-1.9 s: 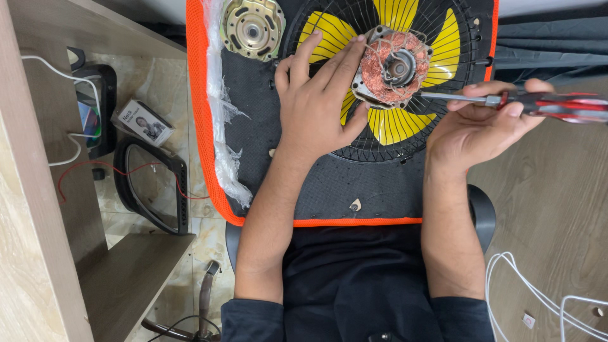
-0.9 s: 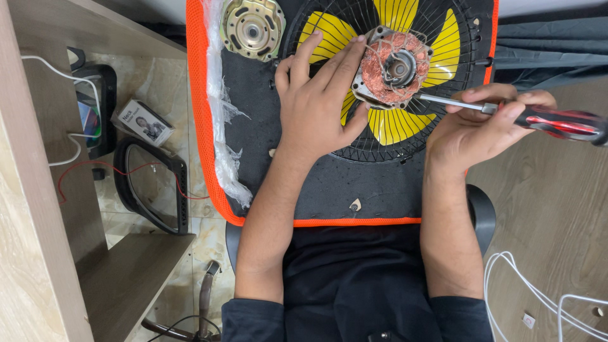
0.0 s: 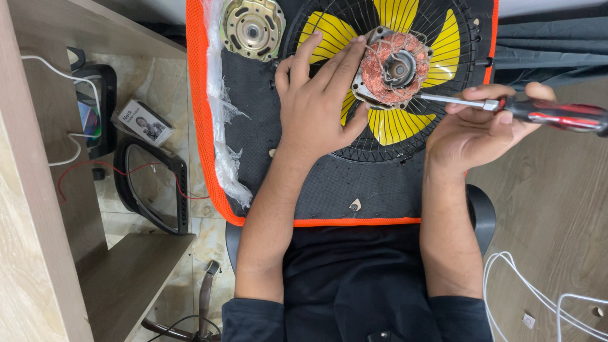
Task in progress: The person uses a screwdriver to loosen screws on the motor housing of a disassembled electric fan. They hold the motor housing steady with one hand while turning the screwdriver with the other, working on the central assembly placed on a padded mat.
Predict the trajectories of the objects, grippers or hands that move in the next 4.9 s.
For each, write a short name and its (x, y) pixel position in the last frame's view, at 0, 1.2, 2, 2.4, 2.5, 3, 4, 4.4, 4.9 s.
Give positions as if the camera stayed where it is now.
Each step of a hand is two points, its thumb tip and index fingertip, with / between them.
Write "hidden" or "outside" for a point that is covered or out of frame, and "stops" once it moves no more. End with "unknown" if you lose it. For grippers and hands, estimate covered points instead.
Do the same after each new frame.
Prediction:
right hand: (510, 110)/(529, 86) (509, 115)/(520, 92) (510, 106)/(523, 90) (511, 117)/(518, 95) (507, 118)/(521, 93) (512, 104)/(520, 92) (520, 121)/(517, 96) (511, 111)/(519, 92) (511, 119)/(519, 94)

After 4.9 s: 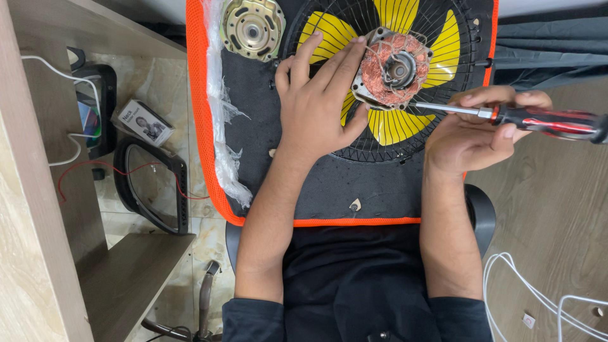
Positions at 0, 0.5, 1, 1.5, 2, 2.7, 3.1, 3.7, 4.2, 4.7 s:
right hand: (511, 119)/(520, 94) (508, 105)/(518, 97) (508, 124)/(521, 96) (509, 106)/(514, 100) (505, 113)/(518, 97) (516, 114)/(506, 104) (516, 123)/(509, 103) (522, 115)/(508, 106) (515, 122)/(514, 101) (534, 116)/(519, 94)

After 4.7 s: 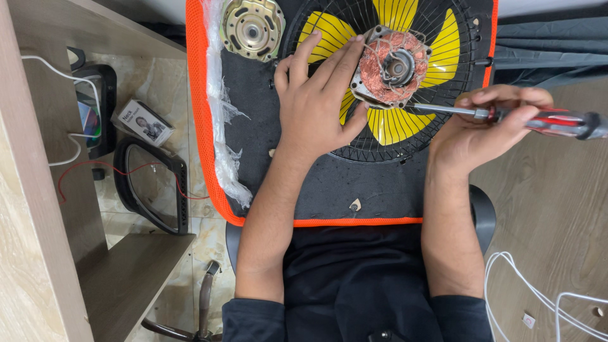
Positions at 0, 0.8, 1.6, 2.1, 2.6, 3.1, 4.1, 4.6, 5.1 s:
red and black screwdriver: (507, 116) (516, 94) (505, 88) (495, 87) (494, 91) (486, 101) (494, 100) (491, 85) (495, 102)
left hand: (363, 99)/(358, 41) (363, 103)/(357, 45) (325, 70)/(318, 45) (326, 69)/(319, 48) (324, 70)/(319, 49) (325, 71)/(320, 50) (343, 78)/(325, 57) (334, 75)/(317, 52) (333, 74)/(317, 53)
right hand: (534, 116)/(519, 95) (558, 102)/(533, 84) (568, 104)/(562, 69) (543, 93)/(522, 84) (539, 99)/(554, 74) (544, 104)/(538, 90) (533, 123)/(571, 109) (538, 106)/(561, 89) (545, 118)/(560, 100)

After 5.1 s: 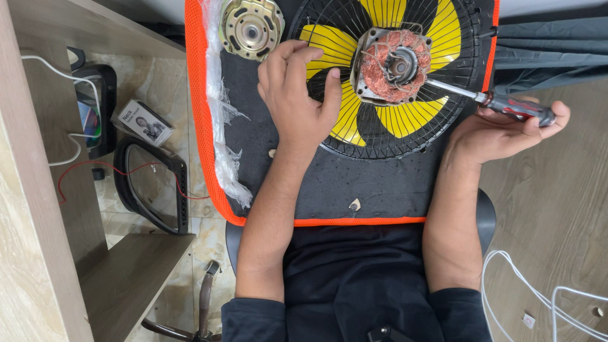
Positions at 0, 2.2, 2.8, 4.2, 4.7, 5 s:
red and black screwdriver: (496, 102) (506, 109) (498, 117) (511, 108) stops
right hand: (545, 118)/(561, 99) (535, 121)/(602, 144) (533, 127)/(591, 131) (557, 128)/(603, 122) (551, 123)/(597, 119) (552, 123)/(589, 113)

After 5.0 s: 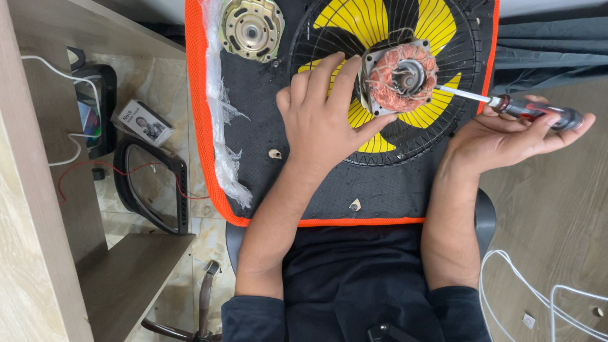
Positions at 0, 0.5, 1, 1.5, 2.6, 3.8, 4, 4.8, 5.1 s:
red and black screwdriver: (510, 105) (507, 102) (507, 99) (508, 98) (508, 98) (506, 96) (507, 96) (519, 98) (526, 98)
round metal motor cover: (252, 29) (252, 29) (252, 29) (252, 29) (266, 41) (413, 73) (413, 73) (420, 75) (414, 75)
left hand: (394, 114)/(354, 61) (385, 119)/(383, 54) (385, 121)/(380, 62) (292, 52)/(253, 19) (242, 57)/(231, 63) (425, 106)/(425, 84) (418, 115)/(413, 61) (402, 115)/(403, 52) (394, 111)/(396, 49)
right hand: (554, 124)/(591, 114) (552, 118)/(585, 107) (551, 117)/(582, 108) (551, 116)/(584, 109) (552, 114)/(584, 105) (545, 113)/(578, 104) (544, 113)/(578, 104) (558, 119)/(595, 109) (565, 117)/(601, 104)

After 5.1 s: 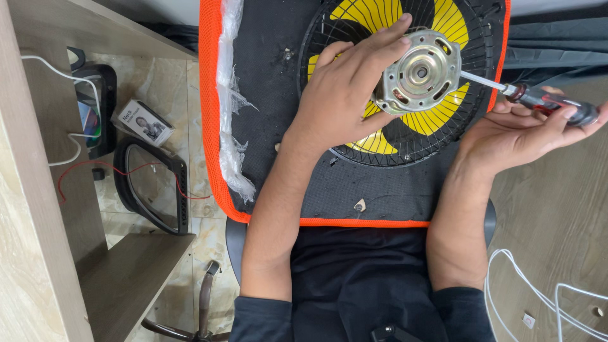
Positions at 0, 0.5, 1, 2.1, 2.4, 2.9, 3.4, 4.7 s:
round metal motor cover: (421, 72) (426, 73) (427, 84) (427, 78) (429, 79) (429, 81) (428, 82) (421, 78)
left hand: (400, 109)/(404, 46) (394, 110)/(403, 45) (402, 123)/(409, 58) (416, 115)/(410, 34) (414, 117)/(413, 33) (412, 117)/(413, 35) (405, 114)/(414, 34) (412, 123)/(419, 61)

